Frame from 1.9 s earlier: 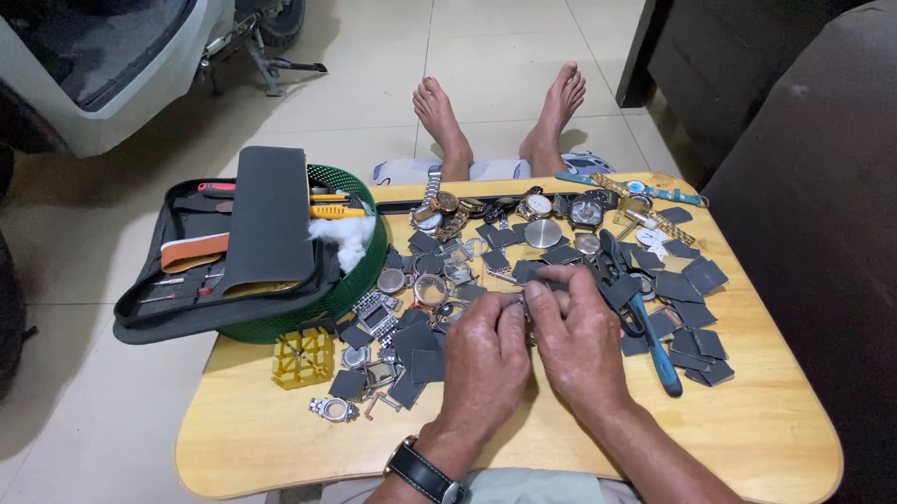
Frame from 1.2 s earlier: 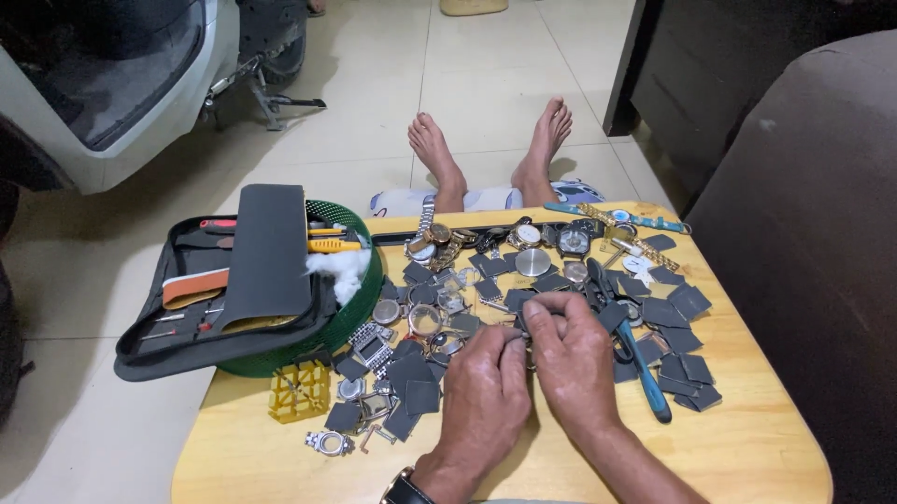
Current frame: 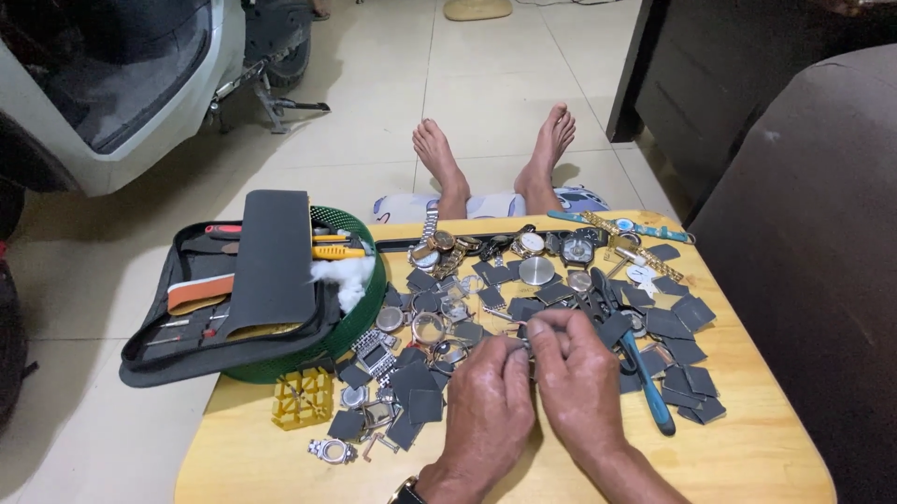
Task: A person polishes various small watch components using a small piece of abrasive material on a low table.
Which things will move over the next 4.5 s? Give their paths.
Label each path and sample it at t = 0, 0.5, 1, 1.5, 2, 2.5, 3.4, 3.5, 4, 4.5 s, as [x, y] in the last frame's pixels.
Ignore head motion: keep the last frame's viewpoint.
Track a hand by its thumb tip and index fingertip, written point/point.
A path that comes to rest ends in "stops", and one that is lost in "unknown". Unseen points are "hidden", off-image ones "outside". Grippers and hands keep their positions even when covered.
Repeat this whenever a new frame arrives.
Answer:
left hand: [519, 357]/[530, 370] [513, 354]/[520, 355] [512, 353]/[517, 353] [514, 357]/[521, 364] [511, 355]/[520, 354] [511, 356]/[520, 358] [515, 363]/[523, 362] [509, 358]/[519, 361] [511, 360]/[520, 364] [518, 363]/[525, 366]
right hand: [537, 333]/[534, 322] [529, 337]/[529, 329] [530, 337]/[527, 335] [530, 338]/[529, 334] [527, 338]/[526, 339] [525, 340]/[523, 335] [532, 329]/[532, 322] [526, 335]/[526, 331] [533, 330]/[533, 323] [532, 330]/[530, 323]

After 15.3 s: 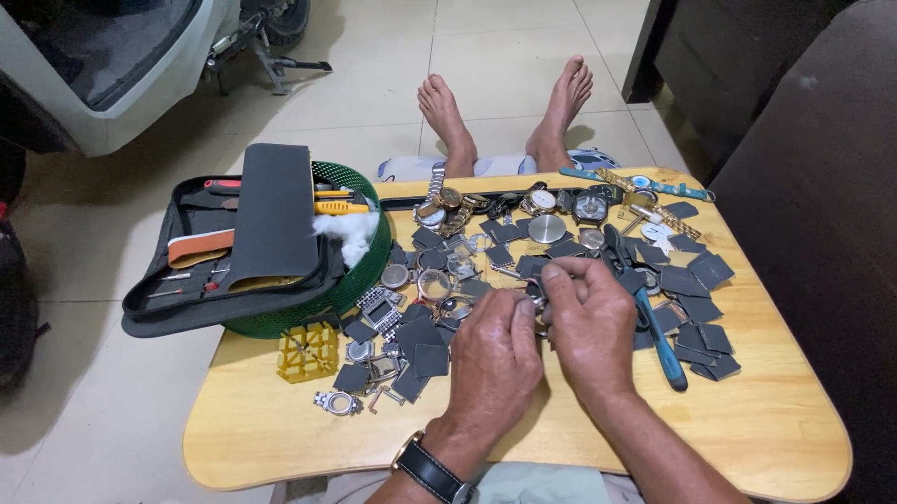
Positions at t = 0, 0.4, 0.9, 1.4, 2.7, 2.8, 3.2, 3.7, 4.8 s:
right hand: [549, 277]/[548, 269] [542, 282]/[539, 276] [537, 288]/[541, 281] [540, 287]/[542, 279] [539, 284]/[544, 270] [541, 281]/[547, 268] [534, 285]/[538, 278] [533, 287]/[533, 283] [540, 287]/[541, 270]

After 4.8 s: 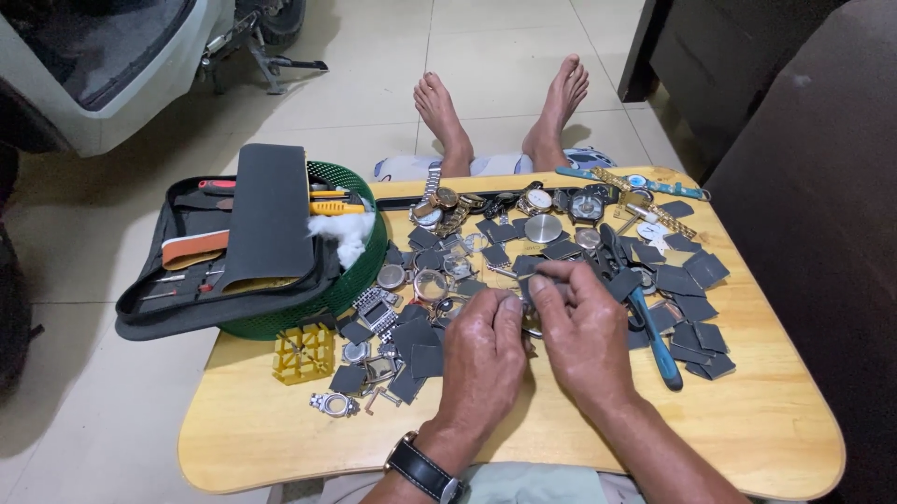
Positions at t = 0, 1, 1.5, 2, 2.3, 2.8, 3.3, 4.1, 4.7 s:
right hand: [537, 288]/[537, 271] [532, 296]/[525, 269] [531, 292]/[526, 279] [542, 286]/[553, 257] [539, 288]/[549, 263] [534, 286]/[544, 267] [533, 287]/[535, 273] [535, 284]/[541, 270] [532, 289]/[535, 277]

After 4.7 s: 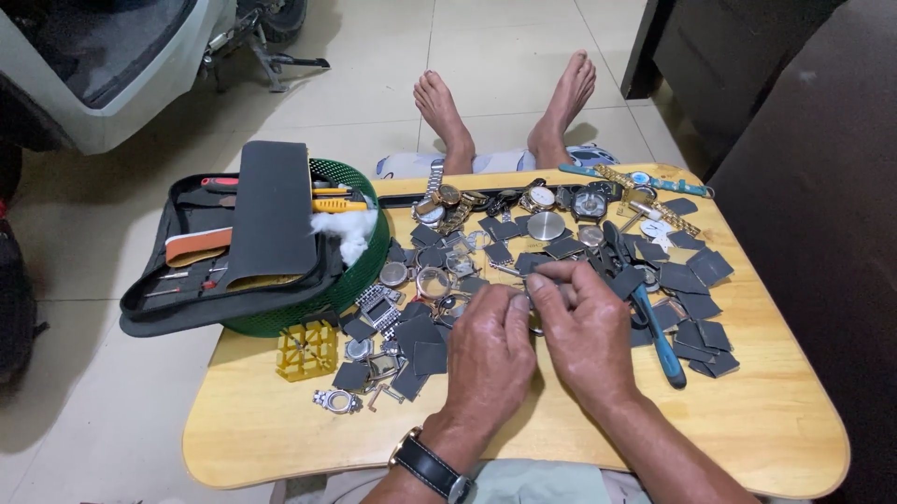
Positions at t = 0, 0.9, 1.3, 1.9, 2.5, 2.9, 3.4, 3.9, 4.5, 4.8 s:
right hand: [534, 286]/[536, 274] [548, 281]/[543, 275] [541, 282]/[541, 269] [535, 287]/[537, 282] [536, 288]/[540, 287] [544, 279]/[547, 278] [538, 288]/[539, 285] [542, 279]/[547, 275] [552, 275]/[542, 264] [541, 283]/[547, 270]

